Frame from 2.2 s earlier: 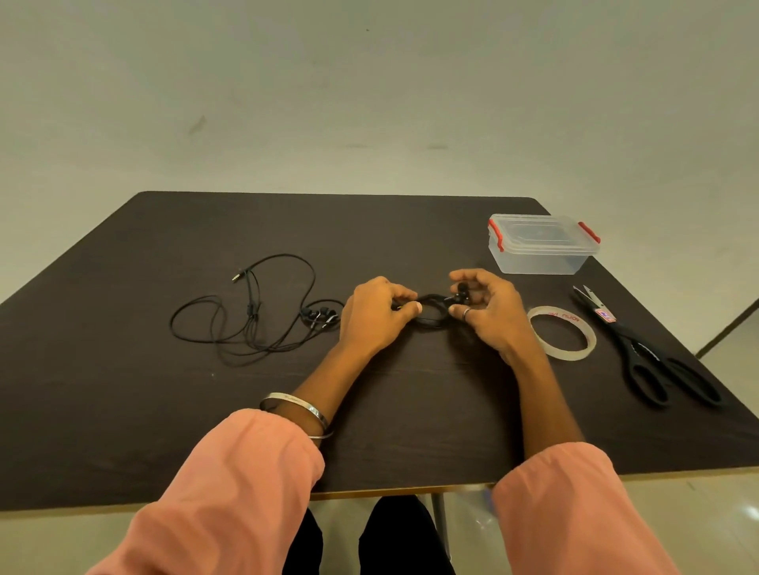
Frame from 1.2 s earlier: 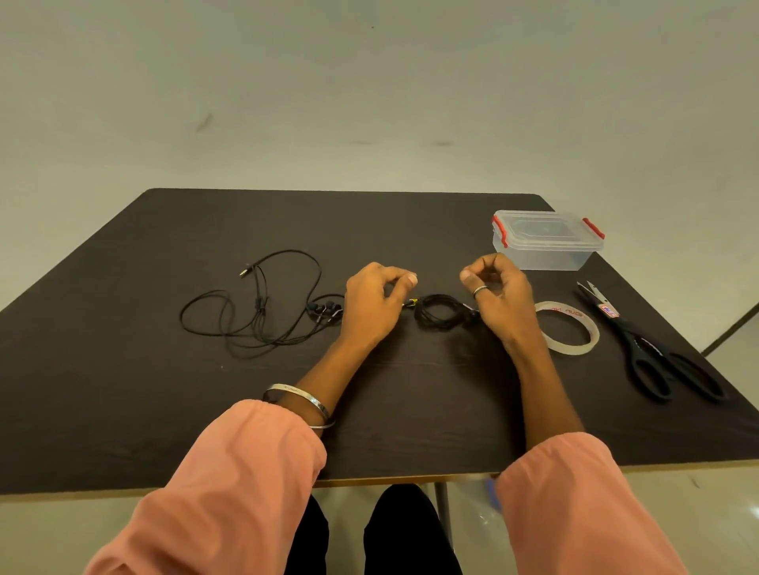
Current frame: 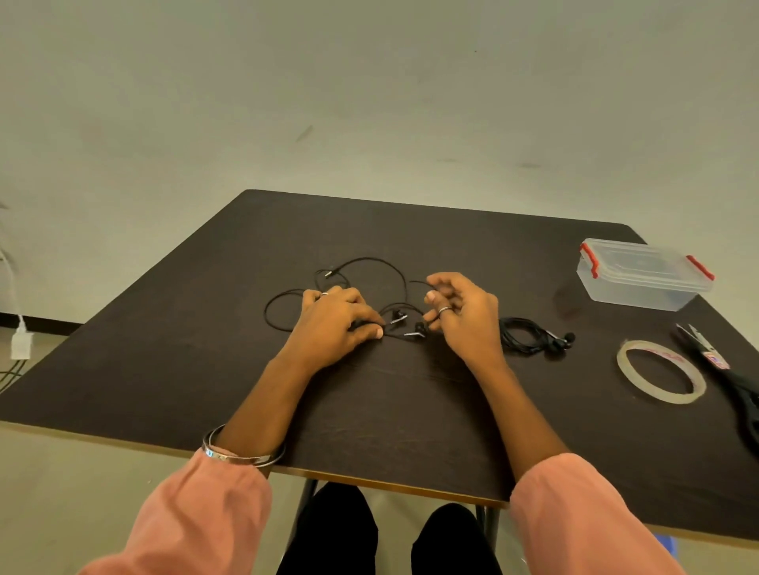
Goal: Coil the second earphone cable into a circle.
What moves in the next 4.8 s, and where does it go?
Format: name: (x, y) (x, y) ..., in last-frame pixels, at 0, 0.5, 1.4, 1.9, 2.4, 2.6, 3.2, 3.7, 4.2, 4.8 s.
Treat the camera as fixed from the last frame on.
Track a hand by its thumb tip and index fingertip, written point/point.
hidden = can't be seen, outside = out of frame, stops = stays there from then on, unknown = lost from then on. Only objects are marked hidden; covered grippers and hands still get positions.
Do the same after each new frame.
black earphones with silver plug: (377, 302) (349, 281) (353, 287) (362, 280) (387, 309) (362, 295) (353, 318) (352, 289) (312, 204) (356, 305)
left hand: (383, 324)/(388, 317) (311, 263)/(318, 270) (297, 263)/(304, 265) (320, 273)/(338, 252) (402, 264)/(410, 272) (363, 215)/(375, 231) (181, 195)/(196, 189) (334, 160)/(353, 185) (107, 97)/(162, 125) (369, 209)/(372, 221)
right hand: (435, 294)/(429, 282) (449, 296)/(441, 281) (440, 300)/(428, 298) (451, 278)/(438, 278) (432, 285)/(438, 267) (423, 291)/(415, 270) (429, 248)/(420, 251) (351, 147)/(350, 167) (403, 251)/(400, 268) (383, 185)/(374, 208)

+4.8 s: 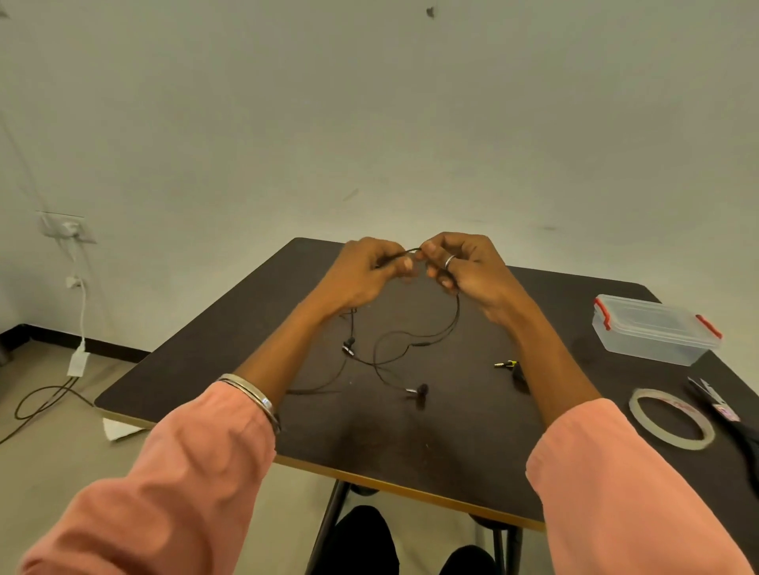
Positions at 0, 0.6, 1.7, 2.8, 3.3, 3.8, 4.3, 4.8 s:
black earphones with silver plug: (397, 336) (383, 254) (425, 307) (406, 312) (421, 293) (403, 306) (405, 292) (410, 287)
left hand: (413, 259)/(413, 269) (337, 173)/(354, 188) (416, 281)/(420, 283) (334, 286)/(344, 282) (397, 296)/(403, 303) (374, 294)/(380, 299) (367, 296)/(373, 298) (402, 299)/(386, 262)
right hand: (425, 242)/(416, 259) (422, 290)/(412, 292) (411, 297)/(412, 283) (439, 320)/(425, 314) (443, 297)/(435, 293) (409, 306)/(420, 278) (433, 291)/(424, 294) (427, 294)/(415, 289)

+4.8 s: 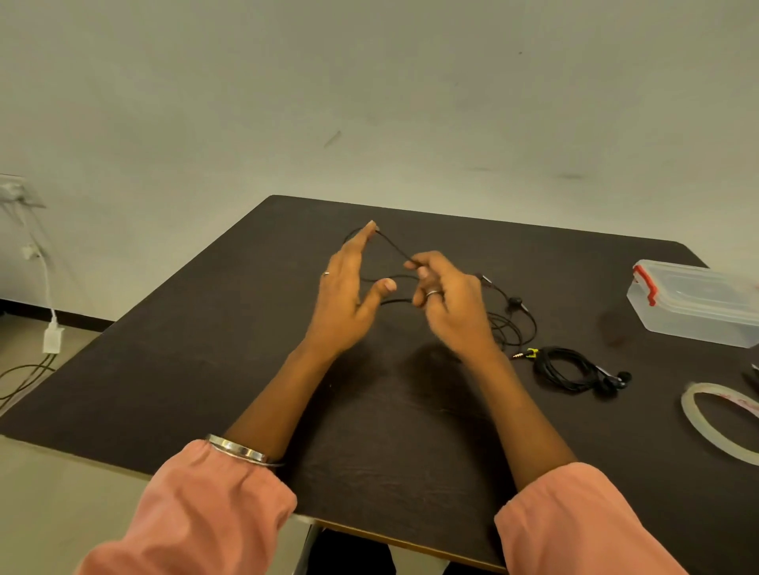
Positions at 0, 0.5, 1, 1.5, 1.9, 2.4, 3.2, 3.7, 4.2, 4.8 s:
black earphones with silver plug: (403, 261) (420, 256) (480, 314) (455, 268) (485, 321) (425, 306) (469, 310) (489, 314) (422, 304) (366, 314)
left hand: (394, 277)/(372, 227) (353, 263)/(348, 274) (367, 264)/(371, 281) (372, 271)/(382, 291) (370, 271)/(380, 290) (387, 290)/(401, 307) (359, 270)/(370, 250) (377, 299)/(370, 261) (412, 340)/(436, 307) (337, 263)/(351, 252)
right hand: (426, 269)/(410, 263) (487, 251)/(468, 250) (380, 308)/(381, 259) (497, 259)/(490, 260) (386, 309)/(385, 252) (447, 258)/(436, 254) (385, 307)/(382, 304) (385, 306)/(384, 309) (434, 258)/(434, 276) (365, 329)/(377, 334)

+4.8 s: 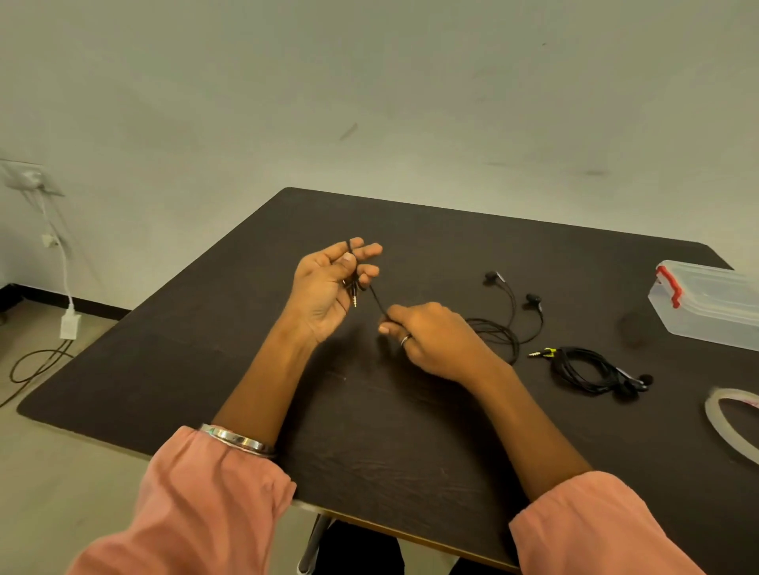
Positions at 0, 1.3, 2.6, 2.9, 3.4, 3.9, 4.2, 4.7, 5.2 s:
black earphones with silver plug: (382, 308) (381, 294) (418, 301) (417, 298) (356, 289) (384, 295) (390, 296) (365, 283) (383, 283)
left hand: (354, 256)/(368, 245) (356, 256)/(380, 250) (406, 292)/(433, 312) (402, 284)/(430, 298) (334, 249)/(347, 244) (373, 270)/(380, 261) (368, 269)/(384, 245) (345, 256)/(347, 232) (373, 267)/(387, 249)
right hand: (381, 323)/(392, 328) (390, 319)/(388, 324) (445, 265)/(440, 267) (440, 272)/(432, 269) (385, 320)/(381, 318) (402, 302)/(404, 304) (433, 293)/(435, 273) (428, 262)/(431, 248) (424, 272)/(419, 283)

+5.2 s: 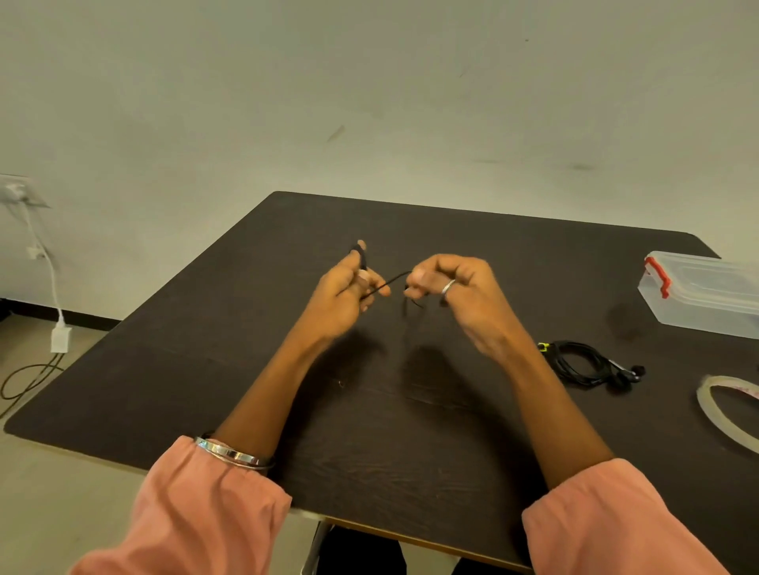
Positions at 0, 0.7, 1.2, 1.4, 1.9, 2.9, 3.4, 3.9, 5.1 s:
black earphones with silver plug: (374, 285) (406, 295) (340, 262) (327, 272) (395, 290) (362, 268) (347, 258) stops
left hand: (363, 269)/(377, 250) (397, 290)/(428, 293) (313, 236)/(337, 223) (301, 239)/(318, 226) (383, 283)/(397, 258) (353, 256)/(351, 222) (328, 247)/(327, 225) (332, 246)/(326, 222) (320, 245)/(317, 217)
right hand: (414, 271)/(409, 283) (429, 260)/(436, 274) (389, 313)/(380, 313) (381, 331)/(376, 336) (424, 270)/(420, 288) (361, 307)/(378, 256) (474, 256)/(467, 262) (378, 304)/(393, 263) (463, 260)/(453, 258)

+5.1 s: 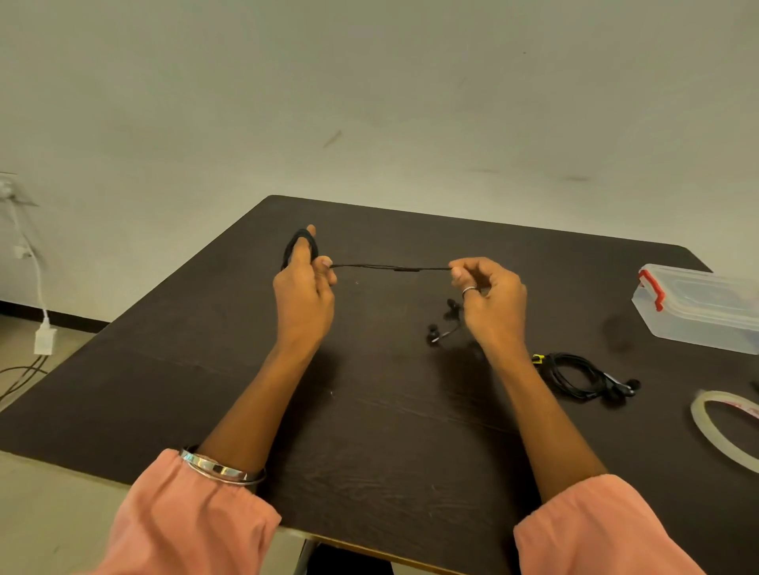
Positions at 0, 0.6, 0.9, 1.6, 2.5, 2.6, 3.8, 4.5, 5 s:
black earphones with silver plug: (338, 266) (365, 271) (363, 287) (408, 319) (335, 296) (342, 303) (381, 304) (397, 311) (404, 317)
left hand: (315, 252)/(312, 224) (358, 281)/(373, 241) (352, 278)/(366, 263) (404, 321)/(430, 322) (331, 264)/(344, 260) (339, 270)/(352, 268) (380, 282)/(379, 299) (386, 293)/(397, 316) (391, 302)/(398, 322)
right hand: (459, 270)/(449, 267) (377, 304)/(387, 264) (411, 281)/(403, 302) (439, 261)/(438, 264) (368, 347)/(354, 335) (358, 341)/(354, 339) (405, 286)/(400, 284) (400, 313)/(392, 278) (417, 313)/(399, 303)

